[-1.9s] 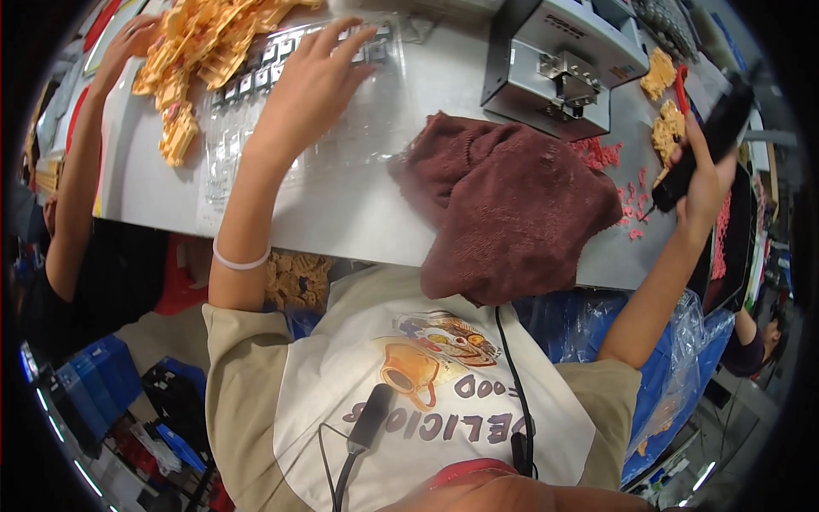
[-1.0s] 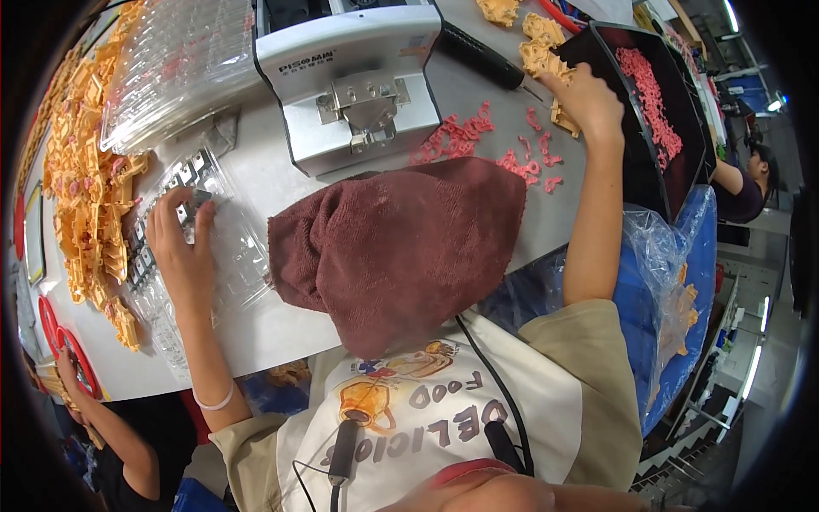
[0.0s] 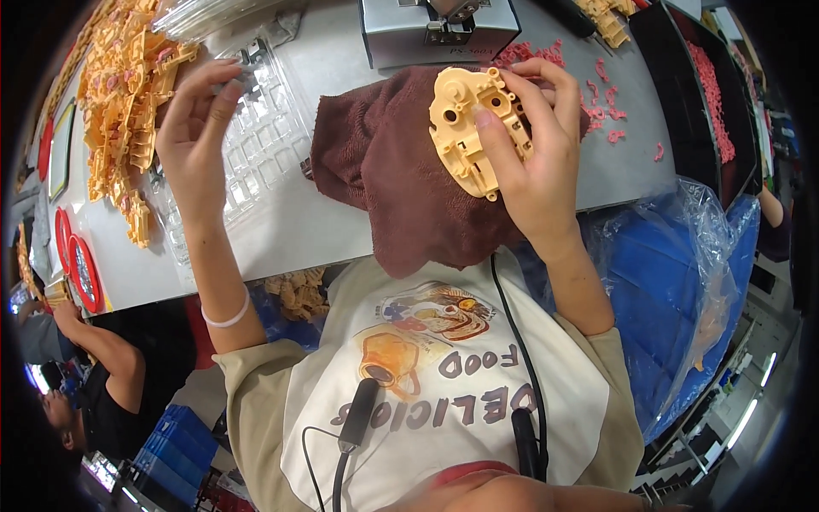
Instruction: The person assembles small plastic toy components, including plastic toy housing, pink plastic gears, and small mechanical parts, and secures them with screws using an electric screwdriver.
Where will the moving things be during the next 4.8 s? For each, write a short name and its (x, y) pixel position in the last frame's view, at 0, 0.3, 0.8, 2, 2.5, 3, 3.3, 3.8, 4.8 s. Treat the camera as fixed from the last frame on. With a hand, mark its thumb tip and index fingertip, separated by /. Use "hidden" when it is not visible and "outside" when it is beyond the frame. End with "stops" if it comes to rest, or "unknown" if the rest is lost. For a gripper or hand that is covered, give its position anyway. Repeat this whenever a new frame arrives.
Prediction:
yellow plastic toy housing: (479, 132) (474, 135) (495, 152) (462, 148) (460, 157) (472, 165) (475, 166) (473, 164) (467, 159)
small grey motor: (241, 79) (427, 99) hidden (466, 113) (467, 133) (483, 145) (488, 144) (497, 142) (499, 150)
pink plastic bracket: hidden hidden hidden hidden (592, 113) (544, 127) (487, 138) (495, 154) (499, 151)
left hand: (232, 89)/(232, 66) (406, 109)/(421, 73) (483, 115)/(520, 94) (459, 198)/(489, 87) (461, 213)/(487, 119) (471, 219)/(488, 108) (478, 212)/(479, 102) (483, 216)/(474, 102) (273, 164)/(290, 170)
right hand: (477, 115)/(495, 77) (494, 123)/(505, 77) (563, 134)/(562, 103) (505, 175)/(505, 149) (598, 115)/(602, 108) (562, 127)/(561, 113) (497, 150)/(493, 133) (496, 156)/(495, 126) (592, 68)/(600, 43)

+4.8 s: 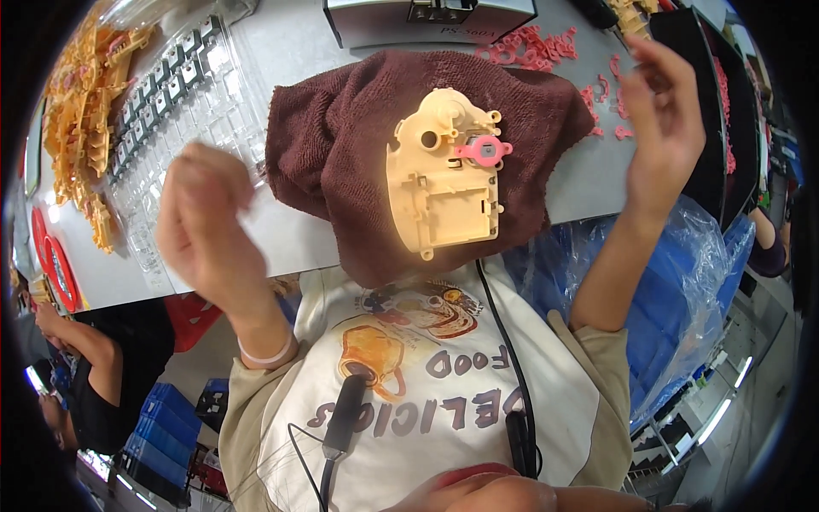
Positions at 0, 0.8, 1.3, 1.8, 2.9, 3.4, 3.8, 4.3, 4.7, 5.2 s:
black electric screwdriver: (594, 12) outside hidden outside outside outside (709, 175) (682, 155) (678, 152) (631, 166)
yellow plastic toy housing: (444, 173) (482, 201) (485, 222) hidden hidden (484, 227) stops
pink plastic bracket: (484, 151) (494, 153) (520, 164) hidden hidden (527, 157) (520, 154) (519, 158) (516, 155) (513, 152)
left hand: (209, 197)/(236, 189) (472, 162)/(485, 133) (482, 168)/(491, 142) (487, 174)/(495, 146) (486, 164)/(494, 141) (489, 164)/(497, 136) (486, 157)/(486, 134) (484, 159)/(486, 140) unknown
right hand: (607, 68)/(619, 39) outside unknown

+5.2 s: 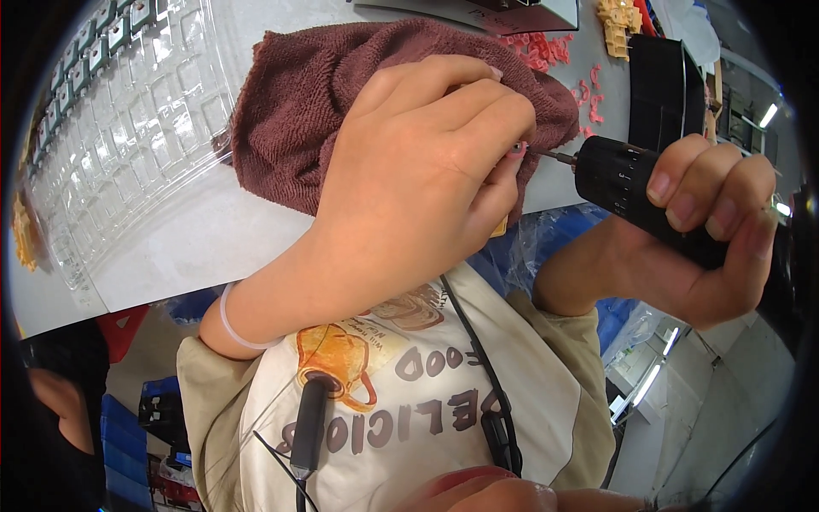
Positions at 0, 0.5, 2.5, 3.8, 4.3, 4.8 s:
black electric screwdriver: (659, 198) (699, 183) hidden hidden (676, 151) (668, 162)
yellow plastic toy housing: (499, 225) (494, 215) (485, 193) (489, 194) (495, 224) (502, 225)
left hand: (496, 151)/(515, 133) (495, 153)/(512, 131) (492, 156)/(510, 131) (506, 150)/(514, 124) (511, 153)/(518, 120) (506, 150)/(518, 112)
right hand: (762, 273)/(724, 271) (794, 219)/(769, 214) unknown

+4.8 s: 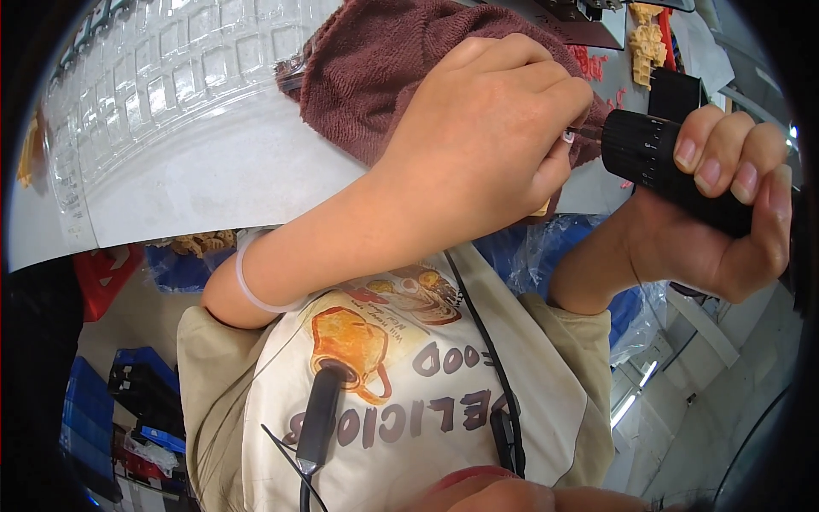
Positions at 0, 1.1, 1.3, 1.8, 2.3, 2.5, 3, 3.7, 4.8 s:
black electric screwdriver: (685, 172) (708, 255) (704, 240) (723, 191) (629, 13) (615, 0) (627, 63) stops
yellow plastic toy housing: (541, 207) (211, 345) hidden hidden hidden hidden hidden hidden hidden
yellow plastic toy housing: hidden (650, 53) (650, 53) (650, 53) (650, 53) (650, 53) (660, 46) (534, 155) (560, 171)
small grey motor: hidden hidden hidden hidden outside outside (263, 14) (558, 112) hidden
left hand: (553, 141)/(568, 110) (277, 355)/(249, 259) (163, 294)/(123, 208) outside unknown
right hand: (780, 224)/(753, 222) (748, 302)/(741, 287) (752, 272)/(746, 258) (730, 165)/(732, 150) (592, 2)/outside outside (648, 56)/(661, 47) (531, 135)/(577, 91) (602, 100)/(603, 103)

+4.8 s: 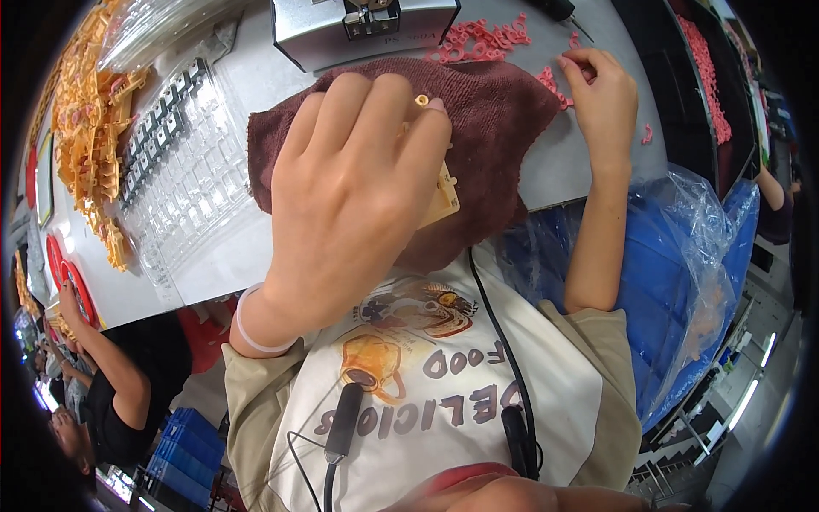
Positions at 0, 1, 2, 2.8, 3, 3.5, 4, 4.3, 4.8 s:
yellow plastic toy housing: (433, 173) (388, 176) (409, 159) (406, 166) (406, 165) hidden hidden hidden (405, 162)
pink plastic bracket: hidden (564, 66) (538, 77) (434, 126) (433, 117) (428, 124) (432, 137) (426, 126) (425, 127)
left hand: (414, 134)/(421, 124) (377, 144)/(396, 121) (432, 215)/(420, 87) (427, 199)/(411, 75) (429, 200)/(413, 75) unknown
right hand: (561, 59)/(569, 61) (566, 69)/(569, 60) (541, 84)/(546, 60) (436, 142)/(425, 113) (447, 134)/(439, 96) (443, 133)/(434, 119) (451, 142)/(432, 120) (428, 139)/(433, 109) (425, 141)/(431, 110)

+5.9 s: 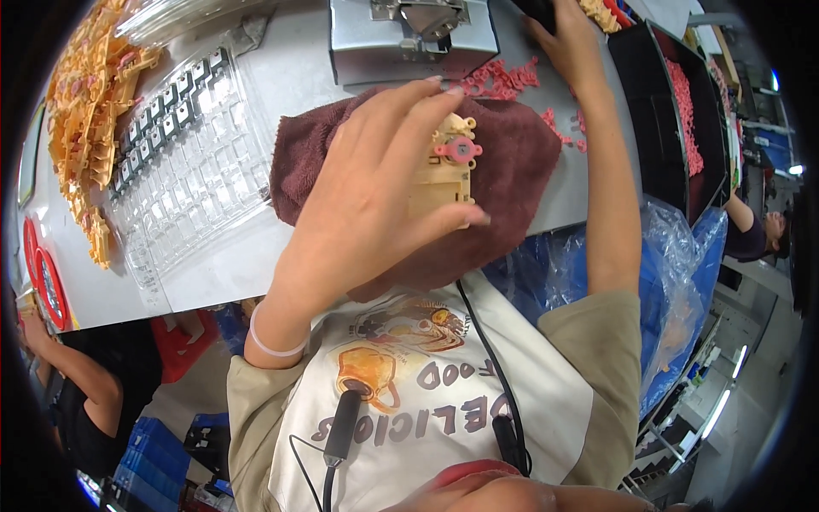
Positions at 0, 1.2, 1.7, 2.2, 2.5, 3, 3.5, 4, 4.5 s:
black electric screwdriver: (540, 10) outside outside outside outside outside (609, 97) (607, 113) (625, 112)
small grey motor: (459, 150) hidden hidden hidden hidden hidden (476, 149) (475, 149) hidden
pink plastic bracket: (458, 150) (483, 156) (484, 155) (481, 153) (484, 155) (484, 151) (476, 150) (474, 150) hidden
left hand: (452, 207)/(458, 97) (470, 168)/(471, 144) (468, 171)/(473, 144) (467, 168)/(472, 141) (466, 166)/(474, 138) (466, 162)/(474, 135) (465, 160)/(466, 137) (465, 161)/(464, 140) unknown

